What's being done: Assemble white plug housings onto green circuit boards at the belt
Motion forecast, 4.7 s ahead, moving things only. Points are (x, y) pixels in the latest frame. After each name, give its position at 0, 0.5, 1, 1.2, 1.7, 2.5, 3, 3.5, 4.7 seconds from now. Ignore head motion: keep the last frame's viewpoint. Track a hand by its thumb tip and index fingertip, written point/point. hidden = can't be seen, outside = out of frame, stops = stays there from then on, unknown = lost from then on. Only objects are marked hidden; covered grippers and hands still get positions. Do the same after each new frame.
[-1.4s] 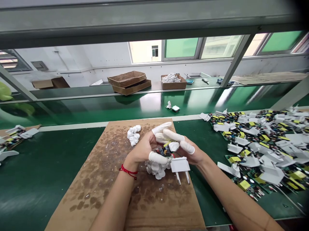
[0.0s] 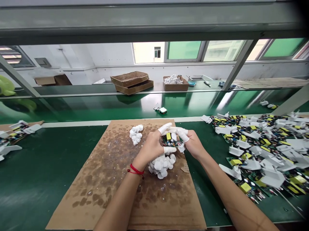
green circuit board with white plug: (172, 141) (179, 143) (180, 147) (182, 147) (177, 133) (155, 110) stops
green circuit board with white plug: hidden hidden hidden hidden hidden hidden hidden (214, 128) (153, 126)
small white putty lump: (174, 137) (179, 138) (181, 142) (181, 142) hidden hidden hidden hidden hidden
left hand: (176, 149)/(172, 123) (178, 152)/(173, 120) (181, 157)/(178, 124) (182, 158)/(175, 122) (171, 131)/(166, 124) (161, 129)/(164, 128) (163, 131)/(164, 128) (165, 132)/(165, 130) (148, 123)/(157, 124)
right hand: (175, 131)/(168, 135) (180, 139)/(173, 132) (182, 138)/(175, 135) (183, 134)/(178, 137) (175, 132)/(173, 127) (197, 117)/(186, 115) (198, 124)/(200, 118) (210, 130)/(209, 128) (171, 146)/(166, 146)

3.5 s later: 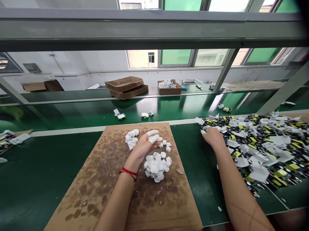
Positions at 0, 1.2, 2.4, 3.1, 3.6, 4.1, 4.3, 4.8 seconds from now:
green circuit board with white plug: (206, 130) (149, 130) (150, 130) (158, 136) (158, 143) (159, 150) stops
small white putty lump: hidden (162, 145) (166, 146) (166, 141) (166, 144) (168, 153) stops
left hand: (160, 136)/(160, 133) (143, 127)/(153, 129) (156, 132)/(152, 125) (167, 149)/(163, 127) (165, 156)/(165, 133) (164, 165)/(166, 136) (163, 165)/(166, 135) (166, 165)/(171, 141)
right hand: (203, 132)/(202, 130) (166, 149)/(162, 149) (166, 148)/(166, 147) (167, 143)/(166, 140) (166, 146)/(161, 125) (167, 157)/(157, 134) (166, 157)/(156, 135) (165, 156)/(159, 137)

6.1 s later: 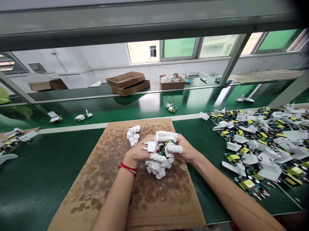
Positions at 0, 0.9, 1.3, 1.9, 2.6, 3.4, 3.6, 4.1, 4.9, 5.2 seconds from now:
green circuit board with white plug: (160, 148) (160, 139) (161, 141) (161, 139) (160, 136) (160, 135) (162, 136) (158, 129) (154, 122) (167, 138)
small white putty lump: (169, 149) (169, 137) (169, 138) (168, 137) hidden hidden hidden hidden hidden hidden
left hand: (168, 165)/(177, 141) (174, 152)/(175, 130) (172, 152)/(173, 129) (171, 150)/(172, 127) (172, 144)/(171, 127) (172, 145)/(169, 129) (172, 145)/(172, 131) (169, 139)/(166, 126) (161, 128)/(157, 122) (167, 149)/(163, 120)
right hand: (167, 149)/(156, 138) (166, 133)/(160, 130) (169, 131)/(161, 129) (174, 126)/(161, 131) (165, 135)/(160, 125) (164, 139)/(161, 126) (164, 141)/(159, 129) (169, 132)/(167, 129) (171, 141)/(168, 144) (174, 127)/(172, 122)

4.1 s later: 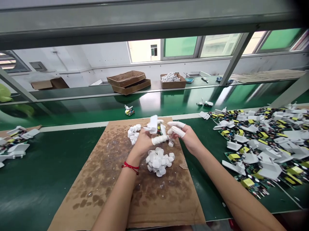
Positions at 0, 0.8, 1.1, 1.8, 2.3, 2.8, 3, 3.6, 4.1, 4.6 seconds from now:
green circuit board with white plug: (158, 128) (155, 121) (167, 136) (174, 148) (175, 149) (173, 152) (173, 154) (173, 158) (172, 154) (172, 155)
small white putty lump: hidden (163, 140) (166, 140) (174, 142) (175, 143) (174, 144) stops
left hand: (169, 138)/(166, 125) (161, 127)/(157, 121) (167, 148)/(164, 119) (171, 160)/(173, 124) (173, 161)/(173, 122) (169, 162)/(171, 119) (168, 167)/(171, 122) (169, 169)/(175, 124) (169, 167)/(175, 124) (167, 167)/(174, 125)
right hand: (170, 130)/(168, 128) (171, 140)/(168, 142) (175, 126)/(173, 121) (175, 143)/(173, 139) (175, 142)/(170, 137) (175, 149)/(168, 140) (173, 151)/(173, 146) (174, 153)/(167, 151) (174, 150)/(162, 139) (173, 153)/(163, 142)

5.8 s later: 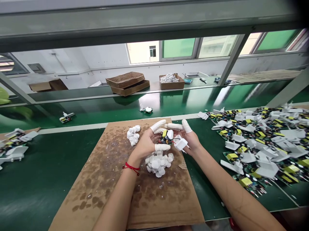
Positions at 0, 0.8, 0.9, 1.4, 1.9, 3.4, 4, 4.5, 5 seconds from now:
green circuit board with white plug: (170, 139) (164, 141) (166, 137) (164, 137) (167, 143) (192, 128) (150, 134) (144, 128) (115, 108)
left hand: (170, 149)/(166, 120) (171, 149)/(166, 122) (169, 146)/(163, 120) (167, 144)/(160, 120) (170, 150)/(166, 122) (162, 130)/(161, 123) (161, 128)/(160, 126) (144, 120)/(146, 123) (142, 119)/(146, 124)
right hand: (182, 118)/(168, 126) (172, 126)/(166, 132) (172, 126)/(165, 129) (168, 130)/(162, 131) (172, 134)/(169, 133) (196, 123)/(198, 123) (183, 120)/(176, 118) (156, 132)/(159, 137) (174, 124)/(173, 117)

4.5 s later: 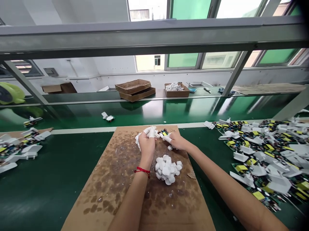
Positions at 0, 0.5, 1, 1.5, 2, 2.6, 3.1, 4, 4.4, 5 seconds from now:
green circuit board with white plug: (164, 135) (139, 115) stops
green circuit board with white plug: (210, 125) (210, 125) (207, 129) (195, 133) (176, 145) (162, 134) (162, 133) (171, 141) (173, 147) (176, 148)
small white putty lump: hidden hidden hidden hidden hidden (177, 147) (179, 139) (178, 142) (181, 149) (181, 150)
left hand: (155, 126)/(156, 130) (154, 126)/(157, 130) (158, 127)/(158, 129) (162, 131)/(163, 131) (175, 138)/(177, 146) (160, 131)/(164, 131) (158, 129)/(162, 128) (179, 150)/(178, 133) (179, 158)/(179, 135) (180, 160)/(184, 137)
right hand: (164, 138)/(166, 144) (181, 131)/(180, 124) (206, 131)/(206, 133) (195, 134)/(189, 132) (185, 135)/(186, 128) (179, 147)/(177, 143) (179, 140)/(177, 136) (177, 143)/(177, 133) (181, 150)/(171, 132) (181, 150)/(174, 133)

